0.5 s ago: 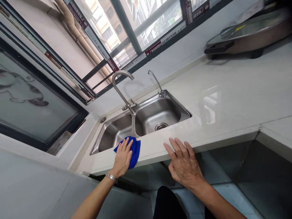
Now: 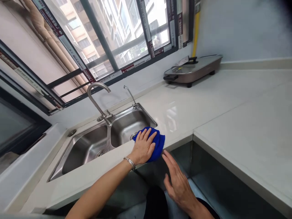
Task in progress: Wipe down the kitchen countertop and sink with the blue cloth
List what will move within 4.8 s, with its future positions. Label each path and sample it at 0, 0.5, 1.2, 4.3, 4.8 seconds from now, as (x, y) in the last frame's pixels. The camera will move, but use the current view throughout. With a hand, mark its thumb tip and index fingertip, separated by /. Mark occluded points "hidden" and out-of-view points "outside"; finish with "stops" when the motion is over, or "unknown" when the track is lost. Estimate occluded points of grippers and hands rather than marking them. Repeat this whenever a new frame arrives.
blue cloth: (151, 144) (158, 141) (160, 133) (143, 129) (128, 148)
left hand: (155, 144)/(156, 134) (158, 134)/(159, 124) (146, 170)/(152, 169) unknown
right hand: (170, 175)/(164, 156) (164, 149)/(158, 137) (156, 135)/(153, 126) (150, 135)/(146, 134) (129, 150)/(127, 150)

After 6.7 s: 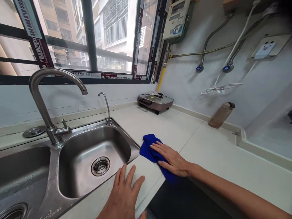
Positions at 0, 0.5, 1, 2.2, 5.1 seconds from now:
blue cloth: (157, 156) (132, 126) (121, 123) (264, 182) hidden
left hand: (136, 210)/(144, 178) (135, 190)/(143, 180) (139, 190)/(144, 181) unknown
right hand: (158, 162)/(151, 148) (128, 128)/(128, 122) (117, 125)/(116, 119) (258, 186)/(244, 169) unknown

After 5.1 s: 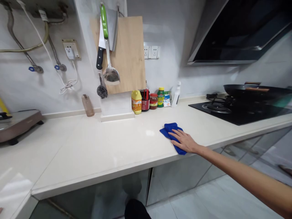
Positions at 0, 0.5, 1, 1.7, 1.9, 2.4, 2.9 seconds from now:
blue cloth: (175, 137) (152, 150) (126, 162) (36, 196) (11, 200) outside hidden
right hand: (171, 141)/(168, 134) (152, 160)/(146, 150) (131, 175)/(120, 165) (30, 207)/(17, 205) outside outside unknown

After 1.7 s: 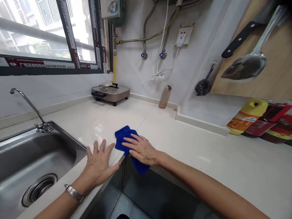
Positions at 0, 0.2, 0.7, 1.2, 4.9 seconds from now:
blue cloth: (131, 147) (117, 137) (102, 159) (56, 208) outside
left hand: (117, 163)/(112, 144) (119, 162)/(110, 143) (92, 135)/(95, 133) (101, 132)/(106, 123) unknown
right hand: (129, 152)/(121, 145) (112, 140)/(109, 134) (96, 168)/(92, 156) outside outside

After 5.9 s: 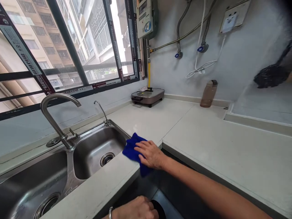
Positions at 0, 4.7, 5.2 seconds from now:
blue cloth: (139, 153) (166, 142) (289, 185)
right hand: (139, 157)/(134, 149) (168, 142)/(159, 138) (285, 181)/(267, 163)

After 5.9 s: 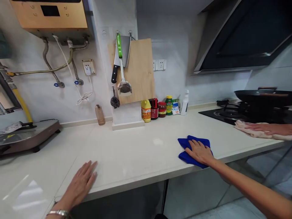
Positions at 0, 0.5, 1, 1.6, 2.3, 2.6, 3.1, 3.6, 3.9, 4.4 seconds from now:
blue cloth: (195, 151) (163, 141) (129, 140) (102, 157) (112, 151) (108, 151) (105, 161) (95, 156) (84, 163) (106, 158)
left hand: (95, 176)/(97, 164) (89, 172)/(83, 163) (91, 172)/(84, 164) (89, 171)/(85, 164) (84, 169)/(85, 166) (89, 171)/(84, 162) (95, 151)/(93, 157) (85, 130)/(81, 133) (71, 137)/(65, 139) (82, 137)/(77, 132)
right hand: (186, 148)/(188, 142) (157, 140)/(157, 134) (123, 140)/(125, 134) (100, 160)/(96, 151) (116, 139)/(114, 140) (110, 138)/(108, 139) (104, 144)/(101, 145) (102, 146)/(99, 147) (102, 150)/(100, 154) (121, 131)/(118, 131)

